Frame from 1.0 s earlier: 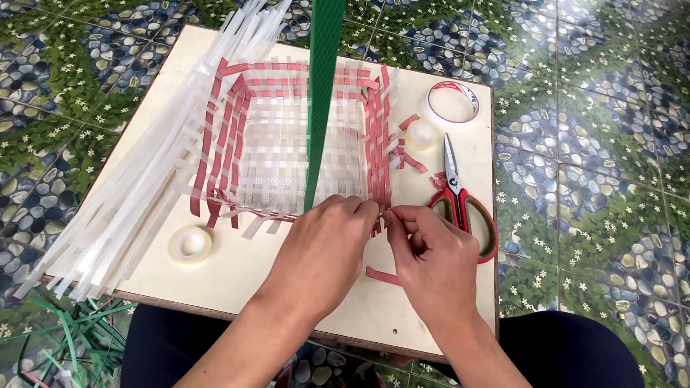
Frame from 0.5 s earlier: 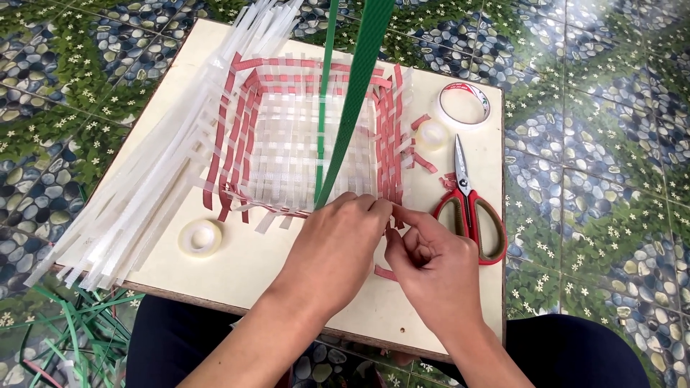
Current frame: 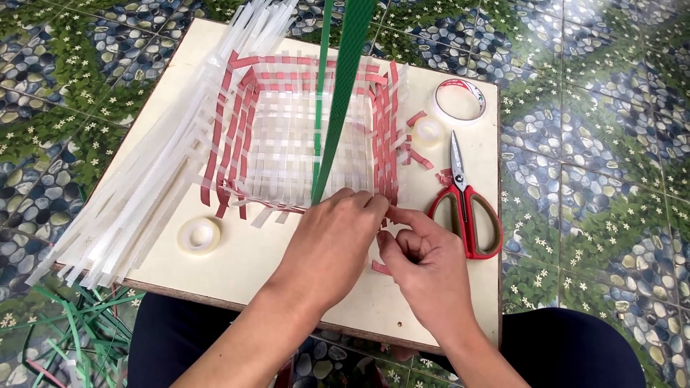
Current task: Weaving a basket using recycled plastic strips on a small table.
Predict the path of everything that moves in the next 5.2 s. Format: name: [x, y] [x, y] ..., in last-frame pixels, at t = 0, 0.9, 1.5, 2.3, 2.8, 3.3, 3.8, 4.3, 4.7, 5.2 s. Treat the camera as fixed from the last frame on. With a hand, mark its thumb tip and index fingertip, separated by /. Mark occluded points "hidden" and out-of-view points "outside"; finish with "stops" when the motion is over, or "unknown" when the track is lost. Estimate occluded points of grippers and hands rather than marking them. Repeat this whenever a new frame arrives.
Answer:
right hand: [383, 236]/[375, 219] [392, 236]/[383, 223] [391, 238]/[396, 239] [393, 232]/[388, 230] [392, 232]/[387, 225] [391, 226]/[378, 208] [391, 226]/[386, 220] [391, 225]/[388, 215] stops

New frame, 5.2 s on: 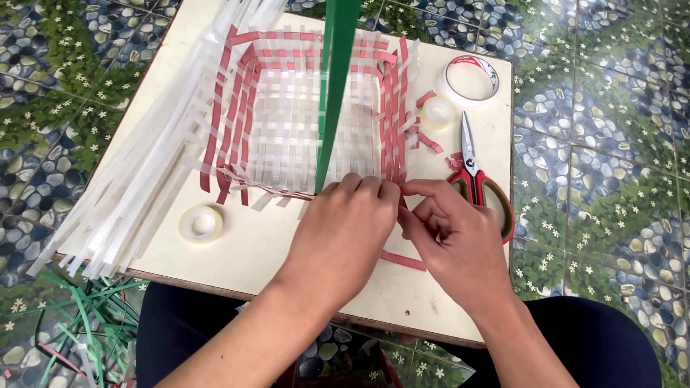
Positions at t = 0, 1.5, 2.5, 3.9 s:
red and white woven basket with green handle: [313, 122] [301, 125] [298, 127] [289, 134]
left hand: [355, 222]/[380, 205] [211, 207]/[233, 191] [222, 197]/[238, 182] [212, 185]/[265, 178]
right hand: [406, 215]/[402, 196] [404, 208]/[400, 191] [404, 204]/[402, 185] [376, 193]/[376, 200]

